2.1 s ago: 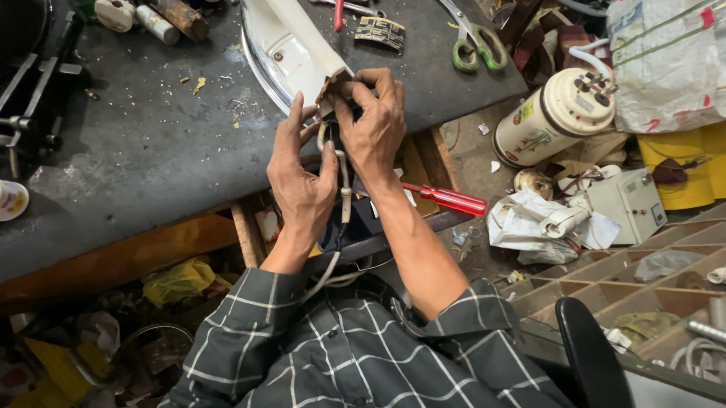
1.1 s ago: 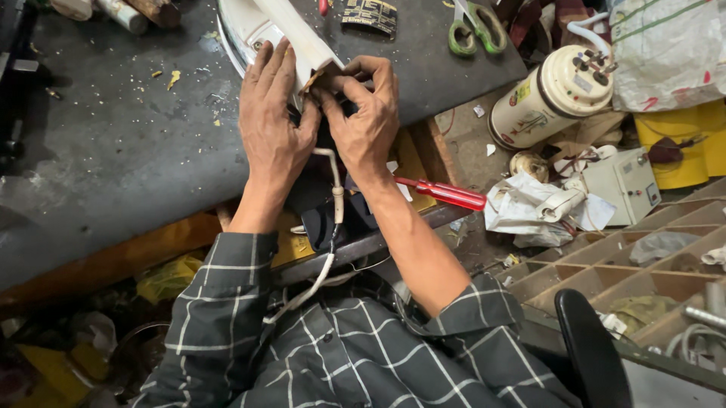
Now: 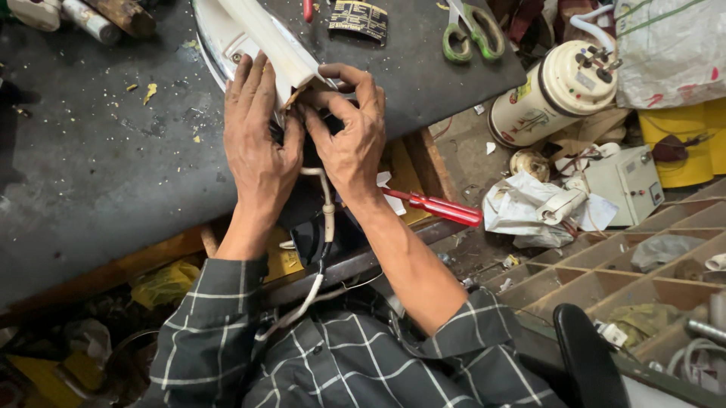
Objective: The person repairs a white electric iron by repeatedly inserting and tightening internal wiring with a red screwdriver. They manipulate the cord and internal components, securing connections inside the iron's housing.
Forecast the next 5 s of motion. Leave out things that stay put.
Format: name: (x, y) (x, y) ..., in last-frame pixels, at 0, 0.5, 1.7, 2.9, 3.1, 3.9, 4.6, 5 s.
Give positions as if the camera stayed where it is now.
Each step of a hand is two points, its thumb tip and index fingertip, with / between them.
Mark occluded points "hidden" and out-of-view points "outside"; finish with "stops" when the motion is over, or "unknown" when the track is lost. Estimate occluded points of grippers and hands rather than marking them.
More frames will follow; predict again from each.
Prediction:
red screwdriver: (429, 204) (429, 204) (351, 165) (347, 168) (349, 166) (349, 164) (350, 164) (394, 119)
left hand: (290, 112)/(268, 61) (287, 112)/(267, 60) (279, 111)/(257, 64) (280, 116)/(259, 67) (280, 115)/(259, 67) (279, 116)/(259, 67) (282, 126)/(260, 71) (284, 124)/(261, 69)
right hand: (304, 112)/(306, 96) (376, 156)/(379, 135) (358, 190)/(349, 151) (352, 191)/(344, 156) (350, 190)/(343, 156) (349, 189)/(344, 158) (353, 196)/(350, 162) (390, 150)/(394, 120)

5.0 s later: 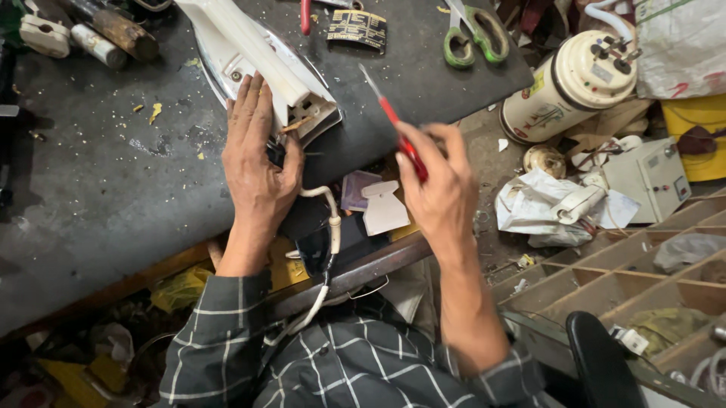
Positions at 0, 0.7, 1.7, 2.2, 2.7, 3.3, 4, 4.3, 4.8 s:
red screwdriver: (399, 131) (395, 156) stops
left hand: (290, 136)/(265, 82) (300, 136)/(277, 78) (307, 134)/(276, 75) (310, 132)/(279, 75) (309, 130)/(279, 71) (310, 128)/(277, 70) (301, 117)/(275, 66) stops
right hand: (398, 158)/(401, 128) (314, 133)/(307, 116) (318, 122)/(320, 107) (314, 118)/(319, 106) (310, 117)/(317, 105) (308, 116)/(315, 103) (305, 110)/(307, 94) (310, 109)/(310, 95) (312, 110)/(311, 95)

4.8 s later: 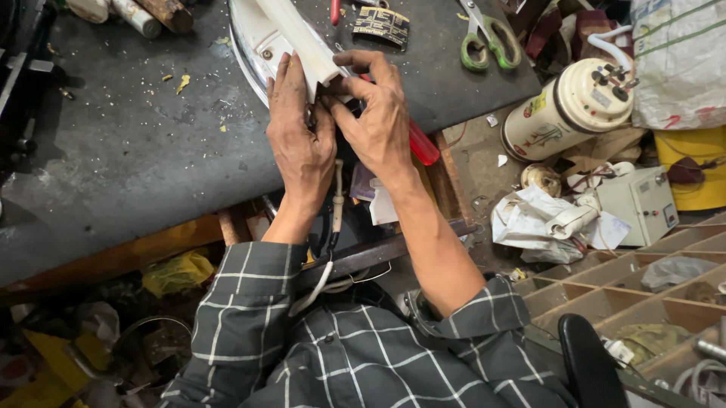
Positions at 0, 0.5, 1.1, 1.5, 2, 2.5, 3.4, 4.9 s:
red screwdriver: (416, 138) (393, 105) (396, 156) (395, 151) (394, 149) (394, 149) (391, 152) (381, 162)
left hand: (315, 106)/(298, 54) (315, 110)/(296, 55) (309, 112)/(289, 56) (310, 111)/(289, 57) (311, 110)/(288, 57) (312, 111)/(291, 58) (313, 110)/(292, 59) (321, 120)/(293, 58)
right hand: (328, 102)/(328, 88) (405, 134)/(408, 101) (395, 181)/(407, 154) (393, 177)/(404, 150) (394, 176)/(397, 156) (393, 176)/(398, 157) (392, 179)/(402, 153) (387, 176)/(391, 159)

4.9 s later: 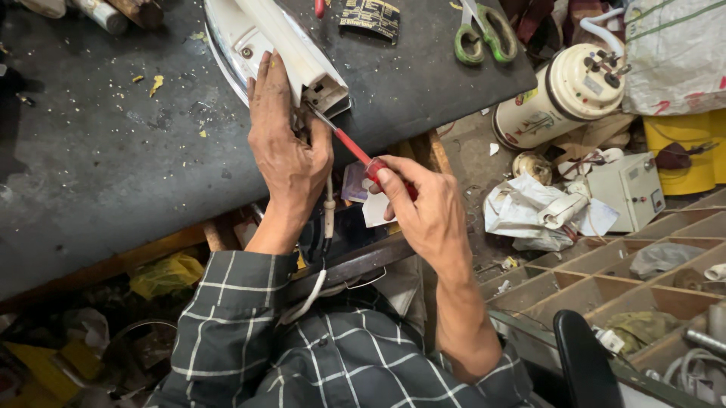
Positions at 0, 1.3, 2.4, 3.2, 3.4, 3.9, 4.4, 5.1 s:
red screwdriver: (372, 167) (370, 172) (380, 172) (381, 173) (375, 177) (374, 178) (369, 179) (365, 180)
white power cord with wires: (329, 216) (336, 215) (342, 219) (344, 218) (343, 218) (341, 218) (336, 218) (332, 220)
left hand: (308, 117)/(275, 51) (318, 128)/(282, 65) (323, 138)/(289, 72) (326, 135)/(291, 71) (324, 136)/(291, 72) (322, 135)/(287, 70) (308, 136)/(280, 71) (304, 142)/(274, 73)
right hand: (379, 175)/(383, 157) (370, 178)/(380, 163) (376, 184)/(390, 169) (376, 183)/(393, 161) (381, 183)/(384, 171) (376, 187)/(383, 165) (374, 194)/(380, 167) (367, 187)/(372, 164)

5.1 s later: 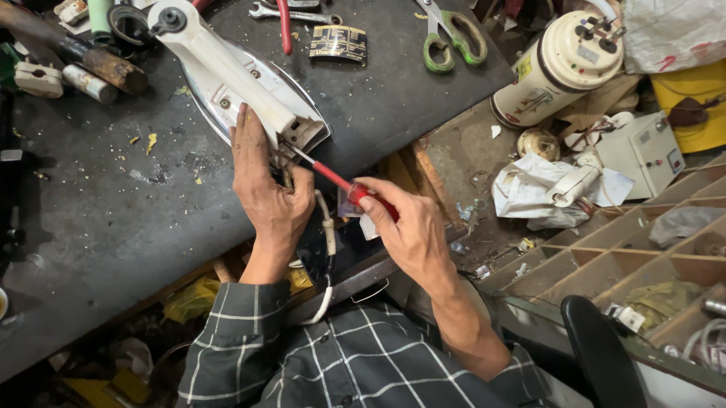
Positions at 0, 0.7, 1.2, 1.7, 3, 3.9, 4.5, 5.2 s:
red screwdriver: (355, 193) (354, 192) (349, 196) (350, 193) (356, 192) (394, 155) (383, 118) (383, 118)
left hand: (292, 164)/(253, 106) (294, 166)/(256, 107) (296, 164)/(257, 106) (278, 164)/(258, 107) (290, 147)/(255, 98) (286, 153)/(251, 96) (290, 151)/(245, 93) (286, 148)/(245, 92)
right hand: (358, 199)/(360, 176) (356, 204)/(360, 174) (351, 207)/(349, 179) (353, 202)/(349, 171) (361, 190)/(347, 171) (395, 171)/(393, 142) (299, 150)/(303, 137) (302, 145)/(309, 133)

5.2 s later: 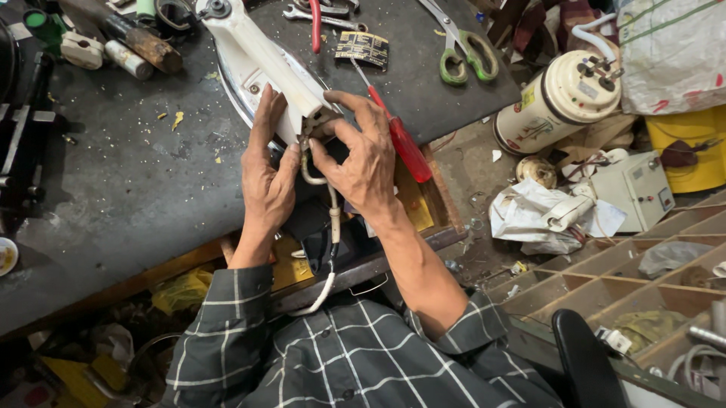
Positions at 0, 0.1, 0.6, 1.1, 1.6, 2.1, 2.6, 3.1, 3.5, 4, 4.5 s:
white electric iron: (268, 73) (268, 72) (268, 66) (273, 63) (271, 65) (271, 66) (278, 69) (281, 66) stops
white power cord with wires: (335, 223) (335, 223) (334, 215) (332, 217) (326, 219) (324, 219) (340, 219) (355, 205) (360, 204) (349, 203) (348, 202)
left hand: (297, 145)/(265, 88) (298, 146)/(265, 88) (298, 131)/(263, 77) (297, 123)/(260, 72) (295, 124)/(259, 73) (295, 123)/(258, 78) (299, 124)/(261, 79) (306, 122)/(266, 77) (310, 123)/(272, 73) (313, 122)/(277, 70) (313, 120)/(277, 69)
right hand: (313, 145)/(321, 133) (312, 145)/(321, 133) (336, 126)/(333, 115) (326, 161)/(321, 149) (307, 150)/(321, 133) (304, 149)/(314, 138) (331, 137)/(340, 129) (350, 114)/(352, 104) (361, 125)/(362, 105) (369, 120)/(361, 109) (350, 137)/(352, 126)

